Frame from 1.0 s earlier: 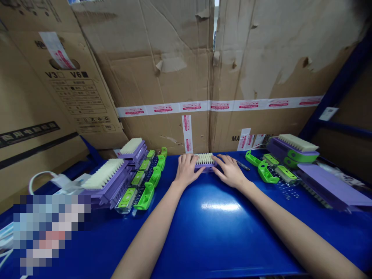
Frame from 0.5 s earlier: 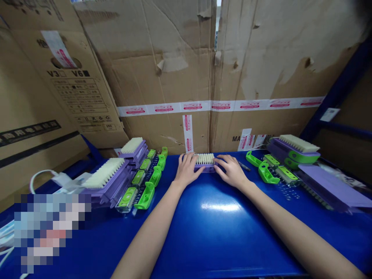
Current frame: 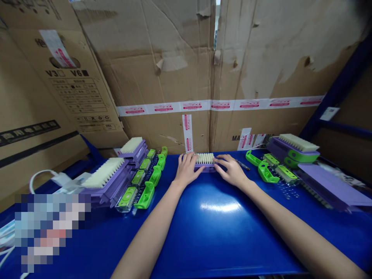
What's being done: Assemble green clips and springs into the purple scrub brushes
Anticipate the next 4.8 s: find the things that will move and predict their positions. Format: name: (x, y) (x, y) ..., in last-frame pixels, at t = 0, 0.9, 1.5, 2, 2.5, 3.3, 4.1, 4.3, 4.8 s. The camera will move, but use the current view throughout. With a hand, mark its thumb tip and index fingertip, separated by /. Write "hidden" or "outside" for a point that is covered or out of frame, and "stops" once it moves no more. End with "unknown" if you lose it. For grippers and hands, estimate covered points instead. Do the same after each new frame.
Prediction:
right hand: (216, 165)/(212, 160) (217, 164)/(213, 163) (218, 162)/(214, 165) (219, 161)/(216, 166) (221, 159)/(218, 166) (221, 159)/(216, 160) stops

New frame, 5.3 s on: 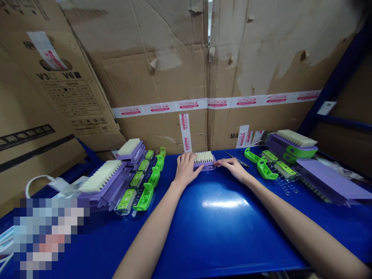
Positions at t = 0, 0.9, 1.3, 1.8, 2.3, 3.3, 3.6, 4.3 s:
green plastic clip: (267, 170) (267, 170) (267, 170) hidden hidden (228, 165) (230, 165) (226, 163)
right hand: (218, 161)/(213, 165) (216, 164)/(212, 166) (218, 166)/(214, 163) (254, 163)/(254, 160) (241, 174)/(236, 172) (229, 158)/(225, 156) (232, 157)/(229, 156) (224, 158)/(226, 157)

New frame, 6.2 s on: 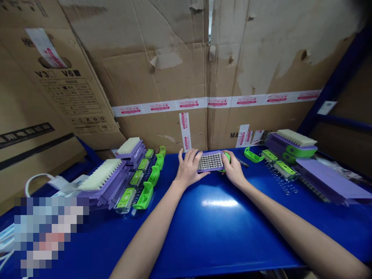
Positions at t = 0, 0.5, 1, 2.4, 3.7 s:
purple scrub brush: (209, 162) (203, 167) (203, 167) (202, 167) (198, 161)
green plastic clip: (227, 158) (213, 162) (212, 163) (210, 159) (207, 167)
right hand: (222, 155)/(220, 153) (214, 164)/(212, 153) (212, 166)/(213, 150) (213, 162)/(211, 153) (212, 165)/(212, 154)

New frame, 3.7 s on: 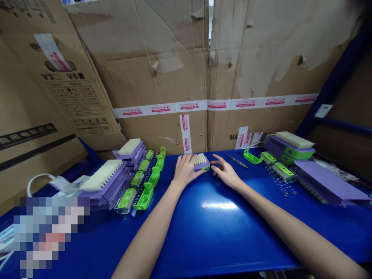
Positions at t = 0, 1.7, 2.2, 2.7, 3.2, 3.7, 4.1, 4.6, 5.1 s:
green plastic clip: (207, 168) (200, 164) stops
metal coil spring: (282, 188) (282, 188) (275, 185) (269, 182) (263, 182) (255, 177) (255, 177) (255, 181) (253, 180)
left hand: (205, 171)/(197, 156) (194, 160)/(190, 156) stops
right hand: (212, 166)/(211, 155) (268, 161)/(269, 158) unknown

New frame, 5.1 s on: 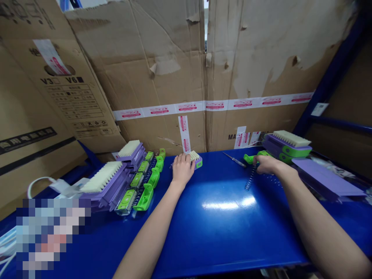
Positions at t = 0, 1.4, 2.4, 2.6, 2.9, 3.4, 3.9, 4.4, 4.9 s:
green plastic clip: (199, 164) (199, 164) (197, 161) (198, 159) (201, 157) stops
metal coil spring: (251, 178) (234, 168) (223, 157) (221, 159) (215, 161) (212, 163) (210, 163) (212, 163) (209, 168)
left hand: (193, 160)/(190, 157) (194, 160)/(190, 157) (191, 159)/(178, 155) (188, 159)/(182, 154) (188, 161)/(187, 154) (202, 170)/(209, 160) (200, 165)/(202, 161) (204, 167)/(203, 161) (204, 167)/(199, 165)
right hand: (261, 171)/(253, 165) (240, 156)/(243, 154) (231, 153)/(239, 151) (229, 154)/(235, 148) (224, 157)/(227, 148) (220, 156)/(223, 149) (213, 164)/(213, 155) (218, 165)/(215, 153) (218, 166)/(212, 154)

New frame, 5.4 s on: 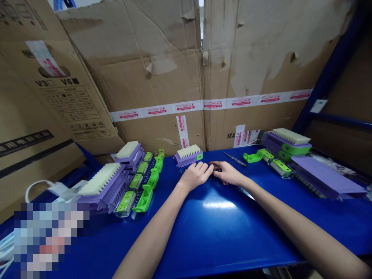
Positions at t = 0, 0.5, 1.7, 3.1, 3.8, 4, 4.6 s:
left hand: (207, 171)/(212, 166) (208, 172)/(204, 165) (207, 170)/(207, 166) (210, 171)/(206, 167) (209, 169)/(204, 171) stops
right hand: (212, 172)/(207, 164) (214, 169)/(207, 160) (212, 171)/(206, 161) (217, 163)/(217, 156) (217, 165)/(216, 156) (216, 167)/(214, 158) (218, 164)/(216, 155)

